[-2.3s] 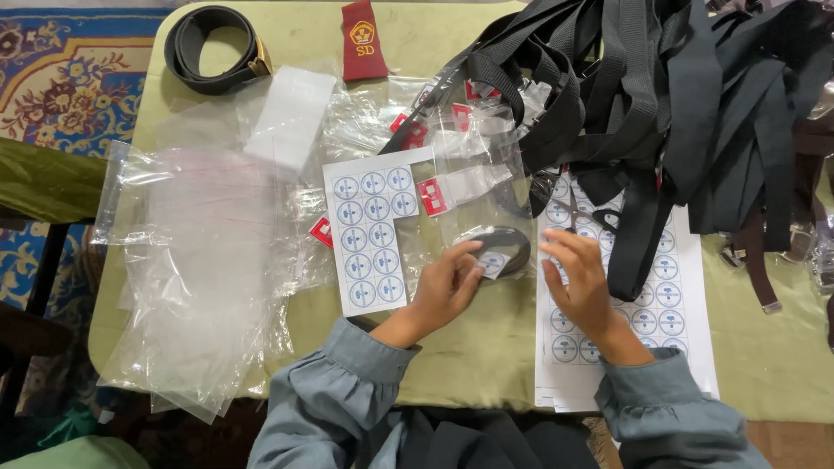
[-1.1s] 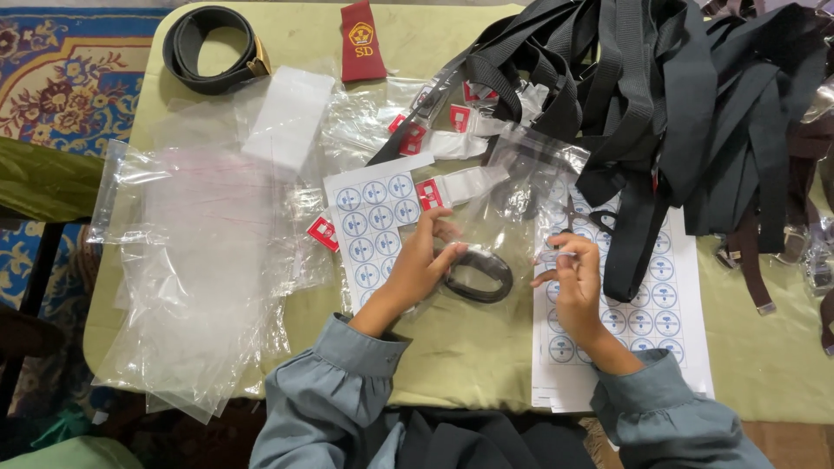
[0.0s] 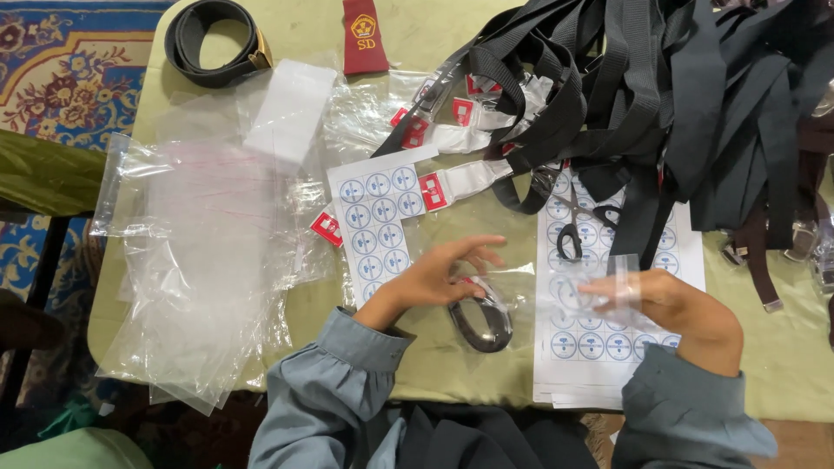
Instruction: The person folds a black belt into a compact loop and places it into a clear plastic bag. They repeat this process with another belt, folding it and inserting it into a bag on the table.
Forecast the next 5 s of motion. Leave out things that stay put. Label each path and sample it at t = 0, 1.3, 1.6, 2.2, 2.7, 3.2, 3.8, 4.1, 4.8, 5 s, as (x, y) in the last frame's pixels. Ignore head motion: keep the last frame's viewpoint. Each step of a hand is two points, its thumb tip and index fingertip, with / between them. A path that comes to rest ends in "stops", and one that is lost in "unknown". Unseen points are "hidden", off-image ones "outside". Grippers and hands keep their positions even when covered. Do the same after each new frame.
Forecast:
coiled black belt with red tag: (480, 315) (493, 284) stops
clear plastic bag: (541, 300) (554, 286) (552, 287) (549, 290) (554, 295) (554, 293) (553, 296) stops
small white label with blue logo: (567, 292) (530, 268) (516, 264) (505, 281) (512, 306) (517, 311) (496, 302) (494, 302) (488, 305) (487, 307)
left hand: (484, 295)/(502, 242) (480, 278)/(487, 245) (473, 279)/(482, 242) (478, 279)/(486, 245) (493, 347)/(512, 269) (496, 343)/(510, 260) (497, 338)/(515, 264) (499, 330)/(514, 262) (500, 337)/(514, 264) (497, 347)/(514, 263)
right hand: (639, 313)/(613, 298) (553, 281)/(535, 265) (546, 289)/(521, 258) (541, 290)/(510, 271) (548, 301)/(517, 301) (558, 308)/(529, 311) (539, 309)/(507, 302) (545, 306)/(511, 301) (538, 306)/(499, 290) (536, 307)/(498, 289)

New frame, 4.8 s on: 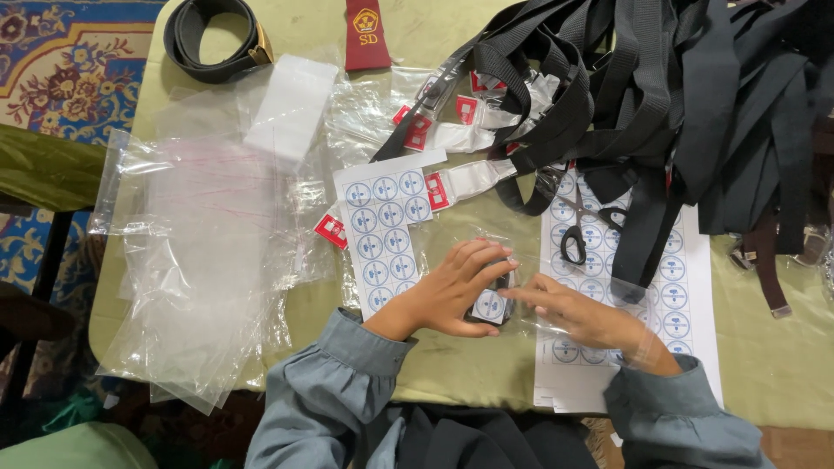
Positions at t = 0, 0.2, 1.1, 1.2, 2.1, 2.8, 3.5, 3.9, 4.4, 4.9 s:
coiled black belt with red tag: (489, 289) (489, 288) (491, 284) (490, 285) (492, 304) (517, 230) (503, 238) stops
clear plastic bag: (550, 302) (550, 301) (564, 303) (564, 304) (555, 280) (542, 158) (516, 172) (524, 176) (524, 190) (528, 178)
small white label with blue logo: (490, 306) (489, 308) (489, 304) (488, 307) (503, 318) (538, 233) (520, 247) stops
left hand: (501, 340)/(517, 265) (498, 350)/(517, 265) (473, 267)/(483, 228) (476, 267)/(486, 231) (482, 266)/(470, 265) (473, 197)/(502, 190) (467, 201)/(480, 206) (472, 211)/(463, 193) (456, 208)/(453, 216) (460, 208)/(458, 212)
right hand: (540, 308)/(501, 290) (538, 309)/(500, 290) (672, 298)/(643, 294) (713, 296)/(705, 286) (551, 318)/(542, 323) (594, 180)/(584, 183) (546, 213)/(532, 221) (565, 209)/(545, 209) (576, 206)/(559, 217) (577, 208)/(560, 220)

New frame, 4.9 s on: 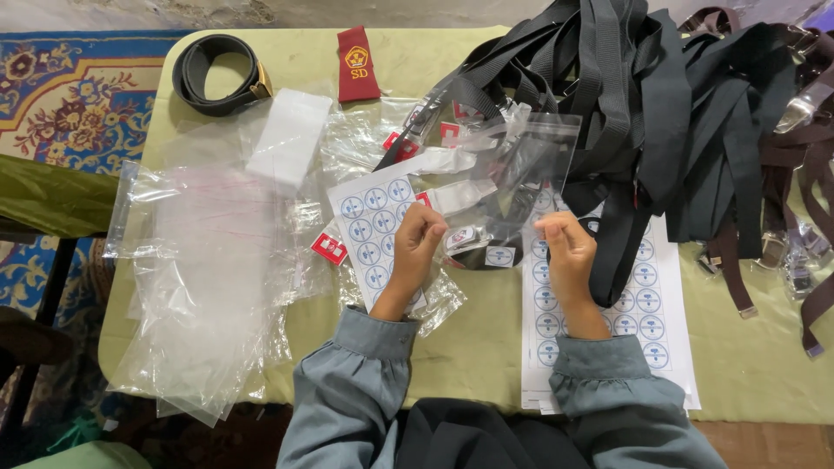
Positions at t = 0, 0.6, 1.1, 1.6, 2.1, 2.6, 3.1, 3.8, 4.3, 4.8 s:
coiled black belt with red tag: (483, 248) (484, 246) (482, 245) (485, 249) (514, 284) (510, 268) (496, 246) (479, 231) (484, 233) (486, 233)
clear plastic bag: (504, 193) (494, 189) (493, 199) (496, 235) (511, 272) (510, 251) (493, 229) (479, 219) (482, 222) (488, 220)
small white label with blue logo: (499, 257) (502, 255) (500, 255) (503, 262) (532, 287) (526, 269) (515, 244) (499, 231) stops
left hand: (444, 221)/(443, 225) (445, 219)/(433, 214) (440, 220)/(421, 211) (439, 235)/(442, 239) (444, 248)/(482, 232) (482, 269)/(475, 234) (476, 261)/(468, 231) (460, 235)/(451, 212) (467, 240)/(457, 213) (466, 242)/(454, 209)
right hand: (550, 218)/(536, 230) (554, 215)/(544, 230) (547, 220)/(547, 214) (558, 242)/(553, 242) (588, 242)/(569, 243) (596, 223)/(565, 221) (526, 243)/(543, 194) (525, 230)/(524, 227) (525, 233)/(527, 237) (529, 250)/(554, 197)

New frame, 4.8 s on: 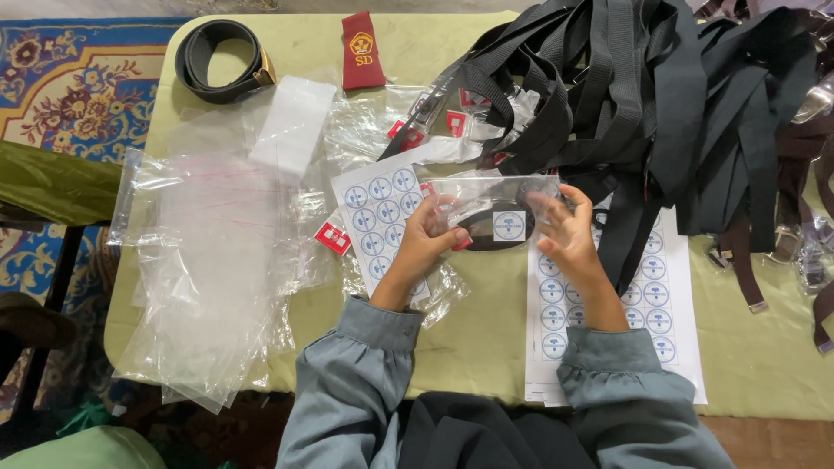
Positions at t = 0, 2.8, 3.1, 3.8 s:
partly cut sheet of blue logo labels: (379, 225) (401, 229) (403, 231) (410, 228)
left hand: (472, 235)/(460, 201) (439, 275)/(427, 233) (450, 273)/(430, 234) (465, 287)/(462, 226)

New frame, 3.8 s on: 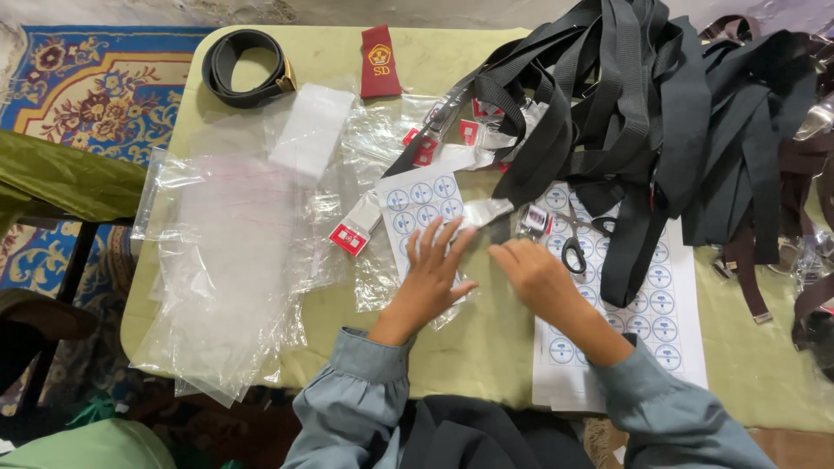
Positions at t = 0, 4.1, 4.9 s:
partly cut sheet of blue logo labels: (421, 231) (393, 249) (393, 249)
black webbing belt with red tag: hidden (529, 289) (478, 305)
black webbing belt with silver buckle: (537, 159) (517, 175) (517, 175)
left hand: (472, 291)/(471, 231) (299, 368)/(294, 329) (98, 314)/(130, 302)

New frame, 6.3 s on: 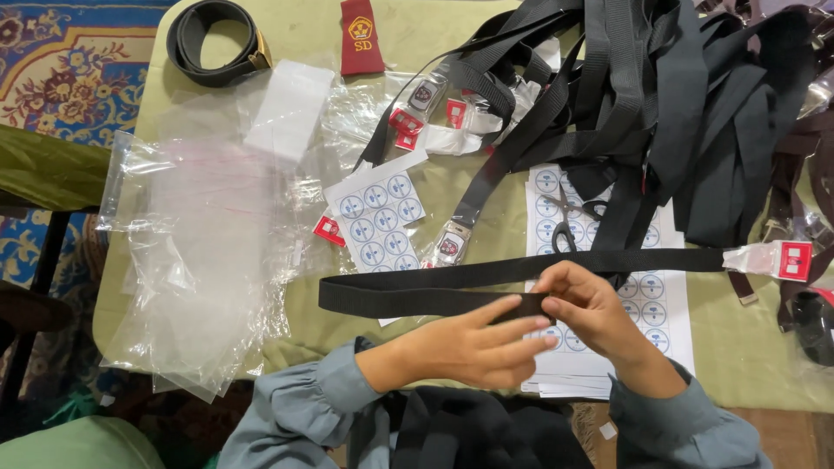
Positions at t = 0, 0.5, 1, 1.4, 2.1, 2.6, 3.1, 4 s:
black webbing belt with red tag: (437, 278) (496, 248) (486, 253) (499, 262) (482, 263) (491, 269) (484, 271) (500, 266)
left hand: (530, 356)/(540, 351) (488, 256)/(467, 221) (514, 250)/(518, 234) (518, 278)/(480, 208) (473, 244)/(485, 223) (517, 301)/(520, 234) (485, 260)/(492, 252) (509, 292)/(492, 232)
right hand: (551, 301)/(540, 287) (535, 242)/(530, 230) (494, 263)/(504, 243) (498, 276)/(497, 270) (501, 277)/(507, 266) (502, 282)/(517, 281) (488, 290)/(497, 272) (510, 273)/(515, 250)

